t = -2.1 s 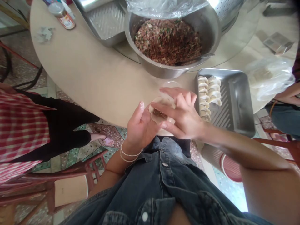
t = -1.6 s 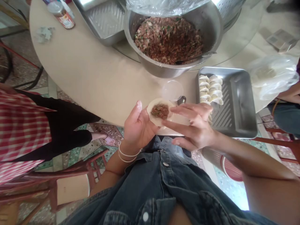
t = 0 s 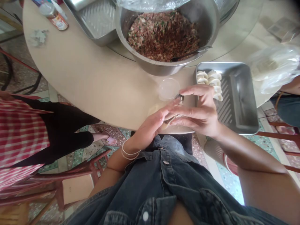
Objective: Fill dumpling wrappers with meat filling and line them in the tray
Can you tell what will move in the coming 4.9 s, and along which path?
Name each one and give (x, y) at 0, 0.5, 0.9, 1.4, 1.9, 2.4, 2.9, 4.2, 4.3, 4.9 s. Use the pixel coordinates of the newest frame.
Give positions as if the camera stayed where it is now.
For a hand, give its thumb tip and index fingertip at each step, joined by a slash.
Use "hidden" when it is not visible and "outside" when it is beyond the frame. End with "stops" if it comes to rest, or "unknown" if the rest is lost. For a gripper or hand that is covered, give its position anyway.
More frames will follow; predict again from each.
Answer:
dumpling wrapper with meat filling: (171, 116) (171, 105) (169, 112) (169, 109) (174, 112) (167, 116) (169, 111) (165, 110) (166, 111) (170, 117)
left hand: (163, 110)/(179, 100) (157, 109)/(174, 93) (160, 110)/(176, 100) (182, 123)/(172, 93) (181, 124)/(177, 96) (176, 123)/(180, 109) (162, 111)/(167, 104) unknown
right hand: (173, 121)/(168, 112) (178, 109)/(174, 102) (177, 111)/(177, 95) (171, 111)/(168, 102) (171, 114)/(167, 100) (169, 122)/(162, 115) (165, 139)/(167, 99) (156, 140)/(176, 100) (160, 133)/(178, 98) (176, 116)/(172, 110)

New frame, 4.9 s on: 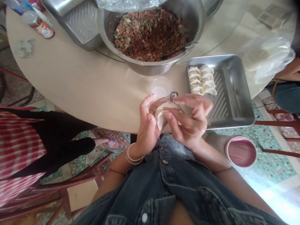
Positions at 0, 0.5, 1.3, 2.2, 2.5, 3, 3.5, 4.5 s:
dumpling wrapper with meat filling: (162, 117) (160, 124) (213, 88) (209, 97) stops
dumpling wrapper with meat filling: (148, 113) (148, 113) (148, 113) (156, 114) (154, 115) (151, 121) (141, 116) (141, 116)
long metal spoon: (180, 51) (180, 51) (180, 51) (180, 51) (180, 51) (180, 51) (173, 45) (171, 37)
left hand: (150, 111)/(155, 96) (159, 107)/(176, 106) (156, 111)/(166, 103) (151, 118)/(151, 112) (151, 121)/(151, 113) (152, 122)/(151, 121) (137, 115)/(143, 111) (135, 114)/(141, 110)
right hand: (168, 116)/(163, 111) (166, 125)/(163, 121) (212, 95)/(211, 89) (165, 122)/(159, 116) (157, 116)/(155, 114) (186, 82)/(202, 44) (179, 30)/(177, 40) (180, 7)/(179, 27)

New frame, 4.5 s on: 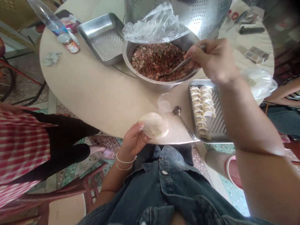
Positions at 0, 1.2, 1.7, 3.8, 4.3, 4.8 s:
dumpling wrapper with meat filling: (152, 125) (161, 107) (168, 109) (160, 108) (160, 110) (162, 113)
long metal spoon: (179, 66) (188, 102) (193, 107) (183, 123) (186, 119) (188, 115)
left hand: (145, 123)/(150, 120) (146, 98)/(165, 94) (148, 99)/(169, 97) (146, 101)/(162, 95) (144, 103)/(162, 96) (146, 104)/(167, 102)
right hand: (188, 48)/(185, 59) (232, 100)/(220, 98) (228, 120)/(227, 115) (214, 142)/(214, 133) unknown

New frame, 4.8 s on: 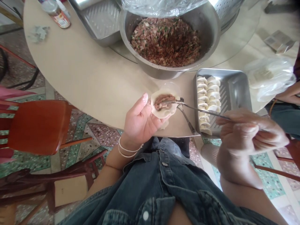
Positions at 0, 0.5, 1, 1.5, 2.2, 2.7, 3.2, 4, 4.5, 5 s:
dumpling wrapper with meat filling: (164, 103) (164, 104) (161, 103) (160, 105) (163, 105) (150, 97) (152, 99) (154, 102) (158, 107) (143, 108)
long metal spoon: (192, 108) (202, 102) (193, 108) (195, 103) (198, 98) (186, 107) (183, 105) (189, 105) (191, 83) (194, 56)
left hand: (146, 93)/(170, 92) (147, 93)/(170, 90) (147, 93)/(167, 88) (149, 95)/(165, 94) (155, 98)/(169, 89) (135, 103)/(140, 88) unknown
right hand: (246, 123)/(235, 118) (254, 124)/(240, 118) (236, 123)/(223, 121) unknown

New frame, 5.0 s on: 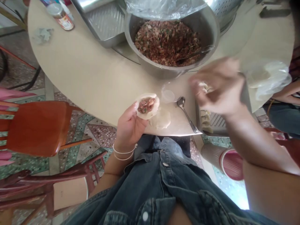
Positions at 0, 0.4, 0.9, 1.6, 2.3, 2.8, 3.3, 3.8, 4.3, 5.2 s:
dumpling wrapper with meat filling: (147, 106) (147, 105) (153, 102) (151, 105) (161, 110) (153, 106) (159, 106) (165, 110) (171, 113) (173, 115)
left hand: (136, 101)/(150, 96) (134, 100)/(148, 91) (142, 95)/(158, 91) (138, 99)/(153, 92) (146, 101)/(166, 96) (138, 99)/(159, 92) (143, 96)/(168, 93) (148, 97)/(173, 94) (156, 100)/(179, 99) (158, 102)/(180, 102)
right hand: (191, 79)/(189, 79) (164, 102)/(170, 99) (166, 133)/(159, 108) (164, 101)/(167, 100) (180, 103)/(164, 98) (173, 100)/(165, 93) (160, 141)/(152, 113) (174, 140)/(167, 124) (175, 124)/(173, 121) (174, 127)/(178, 117)

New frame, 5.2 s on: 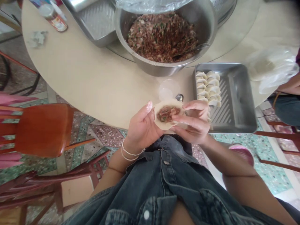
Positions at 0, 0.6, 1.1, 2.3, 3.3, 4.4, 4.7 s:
left hand: (153, 101)/(176, 100) (155, 106)/(174, 99) (161, 113)/(181, 106) (164, 117)/(179, 103) (182, 124)/(175, 95) (177, 115)/(180, 108) (169, 105)/(170, 101)
right hand: (171, 126)/(173, 117) (176, 121)/(174, 120) (172, 122)/(170, 116) (173, 111)/(184, 95) (173, 112)/(169, 110) (172, 133)/(172, 98) (160, 145)/(164, 103)

